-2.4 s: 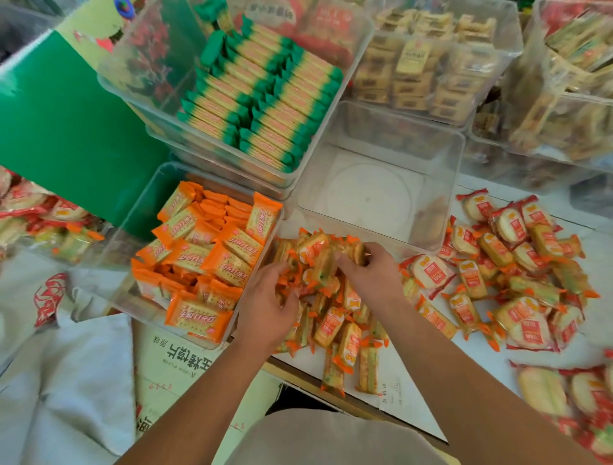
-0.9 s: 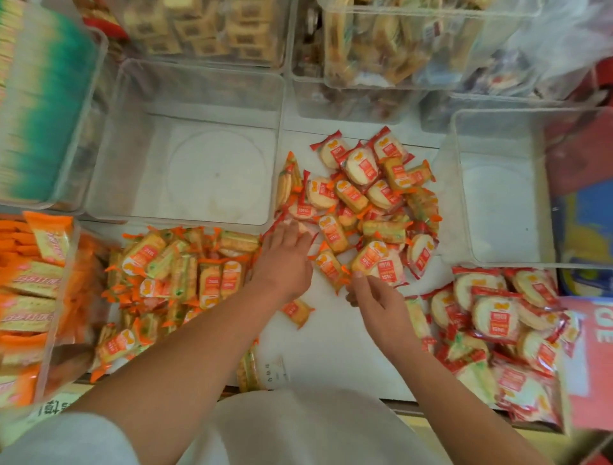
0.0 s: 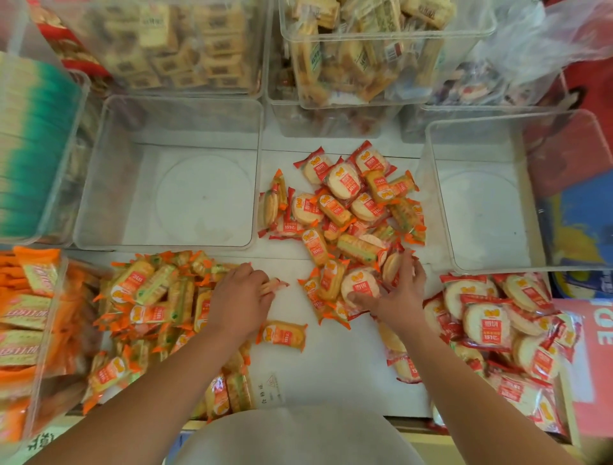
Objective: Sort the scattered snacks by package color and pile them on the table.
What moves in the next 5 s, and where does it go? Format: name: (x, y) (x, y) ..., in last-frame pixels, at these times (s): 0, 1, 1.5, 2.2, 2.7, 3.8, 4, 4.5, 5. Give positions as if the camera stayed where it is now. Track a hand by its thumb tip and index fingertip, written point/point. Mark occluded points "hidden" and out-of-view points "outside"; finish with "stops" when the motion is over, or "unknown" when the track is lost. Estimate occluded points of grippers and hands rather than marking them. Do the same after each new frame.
round cracker pack with red edges: (393, 268) (498, 348) (493, 358) (494, 360) (491, 364) stops
round cracker pack with red edges: (360, 288) (369, 302) (444, 318) (511, 301) stops
small orange snack packet: (283, 335) (283, 335) (283, 335) (283, 335) (283, 335) (283, 335) (283, 335) (266, 357) (264, 360)
small orange snack packet: hidden (310, 289) (310, 289) (310, 289) (291, 289) (223, 311) stops
small orange snack packet: hidden hidden (340, 311) (340, 311) (315, 310) (242, 310) stops
small orange snack packet: hidden hidden hidden (339, 309) (339, 309) (298, 307) (280, 291) (275, 309) (275, 309)
left hand: (272, 296)/(265, 287) (365, 308)/(353, 294) (445, 324)/(430, 284) (447, 327)/(441, 311) (313, 324)/(308, 290) (204, 382)/(207, 360) (208, 402)/(212, 381) (227, 416)/(233, 382) (240, 372)/(245, 351)
right hand: (351, 295)/(402, 252) (483, 367)/(503, 343) (500, 366)/(514, 339) (495, 355)/(499, 335) (347, 338)/(350, 316) (292, 306)/(313, 278) (268, 300)/(289, 276) (268, 376)/(284, 352) (282, 361)/(288, 349)

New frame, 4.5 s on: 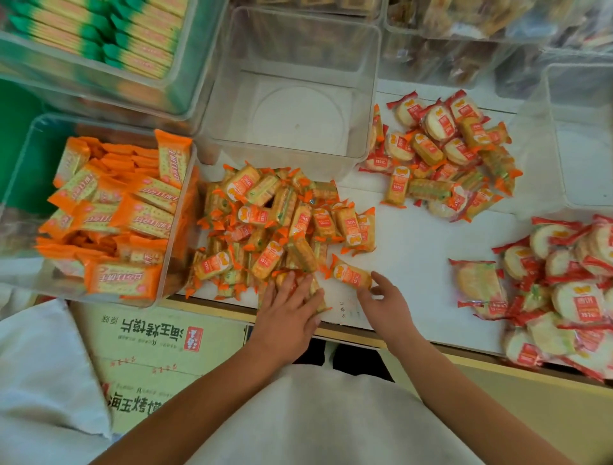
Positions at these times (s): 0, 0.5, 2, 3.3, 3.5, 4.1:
handful of orange snack packets: hidden (378, 131) (424, 109) (441, 131) (446, 137) (441, 139)
handful of orange snack packets: (429, 190) (429, 190) (478, 151) (461, 128) (455, 129) (481, 125)
left hand: (318, 316)/(320, 293) (336, 278)/(341, 261) (425, 126)/(399, 127) (449, 143)/(425, 140) (461, 144)/(434, 143) (449, 156)/(422, 138)
right hand: (359, 286)/(369, 273) (377, 273)/(377, 268) (473, 158)/(480, 146) (450, 130)/(461, 129) (450, 137)/(462, 128) (476, 133)/(493, 122)

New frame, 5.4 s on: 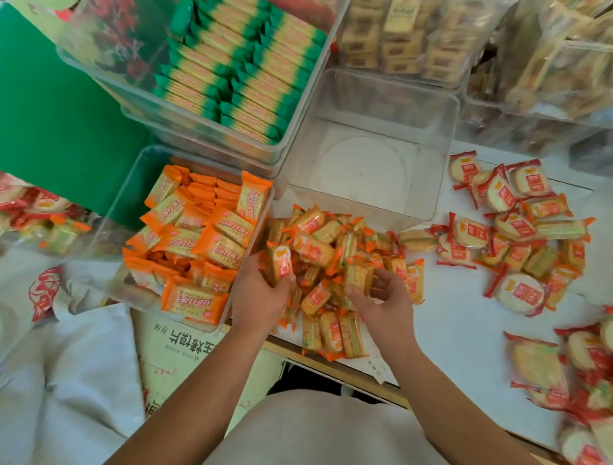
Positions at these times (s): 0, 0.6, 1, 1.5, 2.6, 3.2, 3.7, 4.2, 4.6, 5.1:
handful of orange snack packets: (359, 280) (379, 279) (376, 279) hidden hidden hidden hidden hidden hidden hidden
bunch of red-edged round cracker packs: (464, 238) (464, 238) (464, 238) (464, 238) (468, 243) (466, 290) (564, 361) (560, 346) (552, 341) (552, 341)
round cracker pack with red edges: (521, 292) (521, 292) (521, 292) (521, 292) (555, 284) (599, 337) outside outside outside hidden
left hand: (292, 273)/(267, 258) (337, 297)/(328, 269) (412, 342)/(414, 315) (420, 266)/(424, 245) (483, 237)/(440, 225) (492, 289)/(467, 278) (604, 374)/(573, 354) (589, 374)/(564, 348) (562, 366)/(553, 350) (521, 295)/(505, 280)
right hand: (350, 287)/(374, 271) (383, 283)/(397, 272) (433, 286)/(429, 285) (504, 297)/(500, 292) (553, 282)/(561, 287) (609, 340)/outside outside outside outside (568, 269)/(563, 267)

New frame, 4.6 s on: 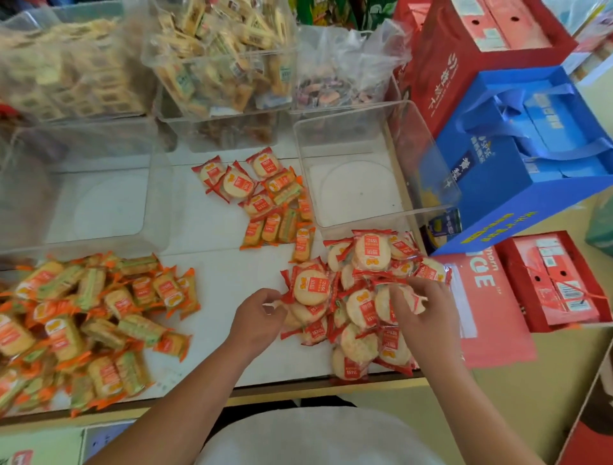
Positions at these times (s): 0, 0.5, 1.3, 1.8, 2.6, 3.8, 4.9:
handful of orange snack packets: (262, 230) (262, 230) (219, 231) (226, 236) (247, 225) (133, 311) (58, 337)
handful of orange snack packets: hidden (270, 194) (270, 194) (253, 201) (270, 224) (185, 284) (131, 271)
left hand: (284, 305)/(281, 295) (245, 262)/(241, 255) (248, 244)/(226, 225) (229, 241)/(219, 227) (249, 222)/(229, 207) (132, 312)/(112, 301) (20, 336)/(14, 315)
right hand: (392, 290)/(401, 280) (268, 227)/(284, 225) (248, 200)/(255, 199) (265, 215)/(255, 193) (275, 236)/(276, 218) (162, 296)/(179, 289) (101, 295)/(128, 265)

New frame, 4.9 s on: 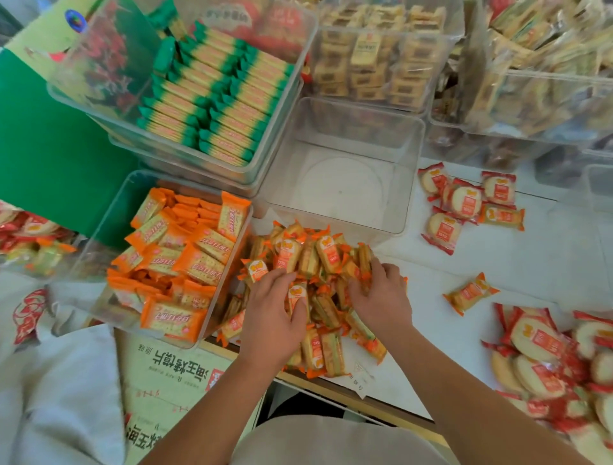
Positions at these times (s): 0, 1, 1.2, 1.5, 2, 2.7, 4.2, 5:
handful of orange snack packets: (364, 263) (379, 257) (379, 257) (379, 257) hidden hidden hidden hidden
small orange snack packet: (471, 293) (472, 288) (466, 298) (416, 289) (434, 256) (368, 358) hidden hidden
small orange snack packet: (502, 217) (502, 217) (502, 217) (502, 217) (504, 220) (409, 356) hidden hidden
bunch of red-edged round cracker packs: (456, 196) (456, 196) (456, 196) (456, 196) (456, 196) (456, 196) (456, 196) (461, 208)
left hand: (302, 298)/(295, 275) (475, 298)/(477, 274) (459, 309)/(467, 279) (434, 296)/(419, 276) (449, 255)/(439, 246) (378, 365)/(365, 363) (477, 252)/(467, 234) (473, 214)/(446, 179)
right hand: (352, 280)/(371, 258) (504, 284)/(499, 282) (495, 279)/(489, 279) (482, 267)/(482, 262) (497, 238)/(494, 214) (406, 346)/(413, 337) (520, 248)/(514, 255) (496, 190)/(501, 178)

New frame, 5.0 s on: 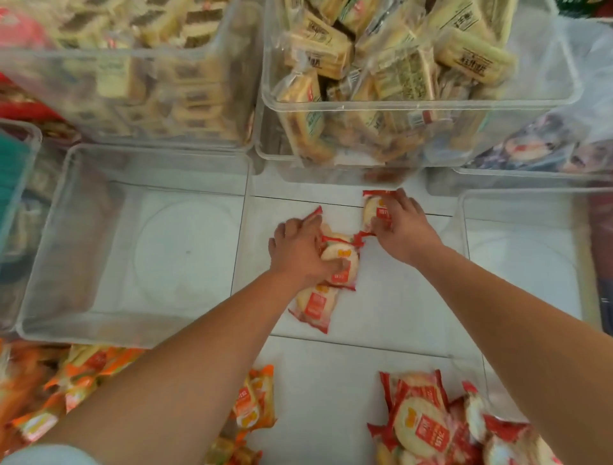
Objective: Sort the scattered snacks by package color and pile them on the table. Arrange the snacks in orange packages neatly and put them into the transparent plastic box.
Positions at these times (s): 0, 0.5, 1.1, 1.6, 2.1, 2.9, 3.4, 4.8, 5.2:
bunch of red-edged round cracker packs: (333, 256) (331, 289) (274, 375) (237, 427) outside (445, 461) (439, 461) stops
round cracker pack with red edges: (378, 213) (378, 261) (327, 331) (312, 351) outside outside outside outside outside
round cracker pack with red edges: (315, 303) (315, 303) (323, 346) (318, 346) (407, 398) stops
left hand: (345, 266)/(315, 214) (341, 298)/(310, 262) (288, 395)/(257, 369) (250, 456)/(213, 405) outside outside/(399, 440) outside outside outside
right hand: (376, 223)/(384, 200) (372, 269)/(393, 247) (332, 340)/(341, 335) (316, 363)/(332, 334) outside outside outside outside outside

